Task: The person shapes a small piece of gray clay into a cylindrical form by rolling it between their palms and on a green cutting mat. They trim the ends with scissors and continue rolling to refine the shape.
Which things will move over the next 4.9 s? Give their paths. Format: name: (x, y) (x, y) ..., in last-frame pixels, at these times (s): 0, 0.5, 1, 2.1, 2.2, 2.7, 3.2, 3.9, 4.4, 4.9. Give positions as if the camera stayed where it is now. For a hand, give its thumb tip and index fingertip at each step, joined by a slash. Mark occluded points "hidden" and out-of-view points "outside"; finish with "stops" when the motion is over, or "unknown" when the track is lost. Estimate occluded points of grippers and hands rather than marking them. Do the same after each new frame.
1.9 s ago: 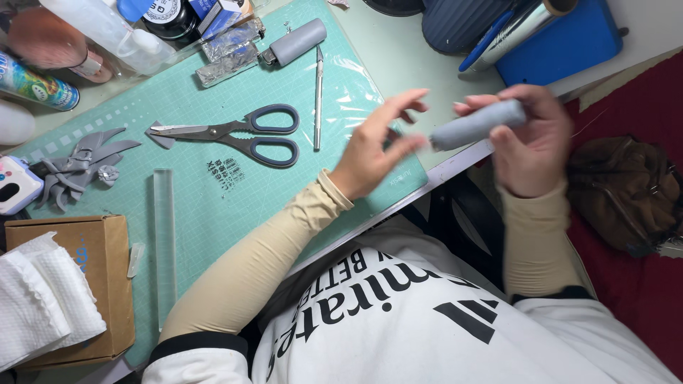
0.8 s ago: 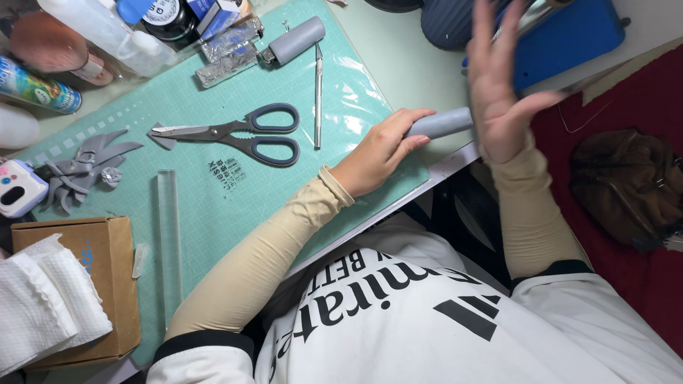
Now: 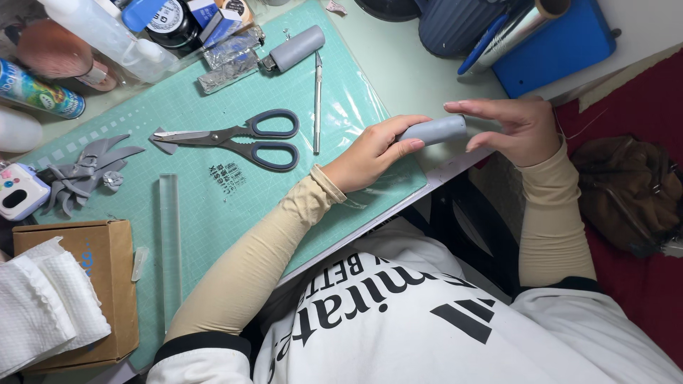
gray clay-covered lighter: (432, 131) (431, 128) (427, 131) (425, 125) (432, 117) (424, 130) (410, 121) (418, 143) (397, 113) (388, 99)
left hand: (420, 145)/(429, 123) (421, 143)/(428, 118) (423, 147)/(428, 123) (420, 137)/(415, 99) (404, 121)/(395, 84) (365, 89)/(377, 76) (336, 85)/(350, 73) stops
right hand: (464, 145)/(460, 105) (496, 119)/(482, 56) (481, 138)/(468, 47) (428, 138)/(418, 112) (434, 129)/(428, 101) (423, 143)/(407, 94) (392, 146)/(380, 64) (415, 186)/(405, 107) (375, 133)/(368, 46) (361, 83)/(349, 10)

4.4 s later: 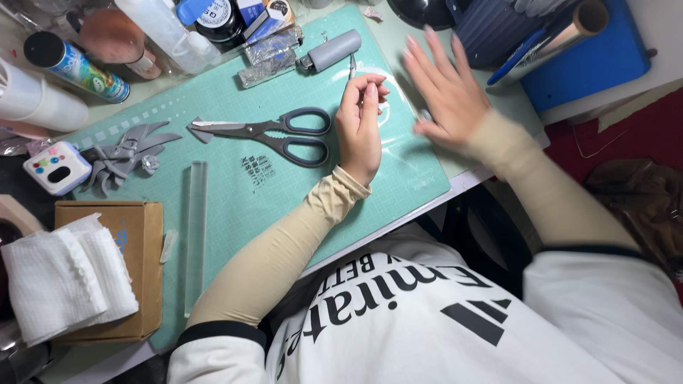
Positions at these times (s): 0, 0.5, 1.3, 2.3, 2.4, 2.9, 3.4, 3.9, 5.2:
gray clay-covered lighter: (429, 117) (419, 104) (418, 107) (482, 119) (477, 121) (476, 118) (476, 118) (489, 122) (453, 104)
left hand: (372, 87)/(384, 80) (374, 87)/(387, 80) (379, 87)/(390, 82) (380, 86)/(392, 81) (381, 86)/(392, 81) (380, 87)/(392, 81) (379, 87)/(391, 81) (380, 88)/(392, 82) (431, 113)/(437, 85)
right hand: (408, 134)/(407, 51) (395, 86)/(391, 15) (400, 102)/(394, 22) (523, 88)/(496, 98) (506, 80)/(485, 93) (495, 84)/(475, 59) (546, 97)/(514, 50) (464, 136)/(478, 108) (510, 95)/(466, 93)

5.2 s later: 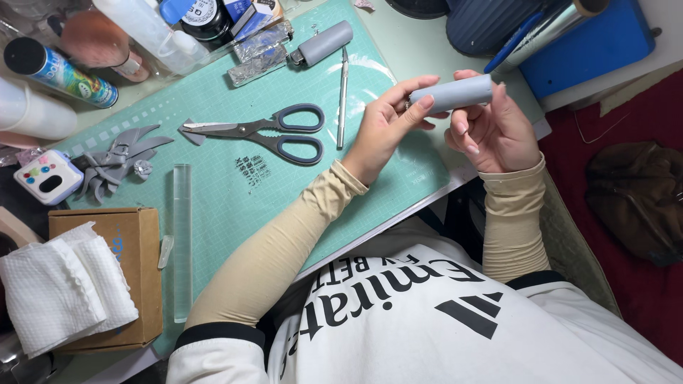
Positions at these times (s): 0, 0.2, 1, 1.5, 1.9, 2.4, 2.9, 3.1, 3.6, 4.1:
gray clay-covered lighter: (449, 95) (441, 106) (427, 107) (433, 110) (428, 107) (429, 112) (431, 115) (433, 116) stops
left hand: (427, 105)/(432, 76) (428, 106)/(433, 75) (433, 114)/(443, 93) (439, 117)/(448, 98) (434, 113)/(443, 93) (435, 115)/(446, 102) (438, 117)/(448, 105) (439, 118)/(449, 106) stops
right hand: (508, 83)/(462, 83) (490, 91)/(448, 93) (513, 144)/(483, 51) (551, 117)/(507, 31) (460, 113)/(465, 94) (448, 122)/(459, 107) (450, 128)/(461, 116) (453, 130)/(466, 120) (455, 132)/(465, 121) (465, 134)/(493, 110)

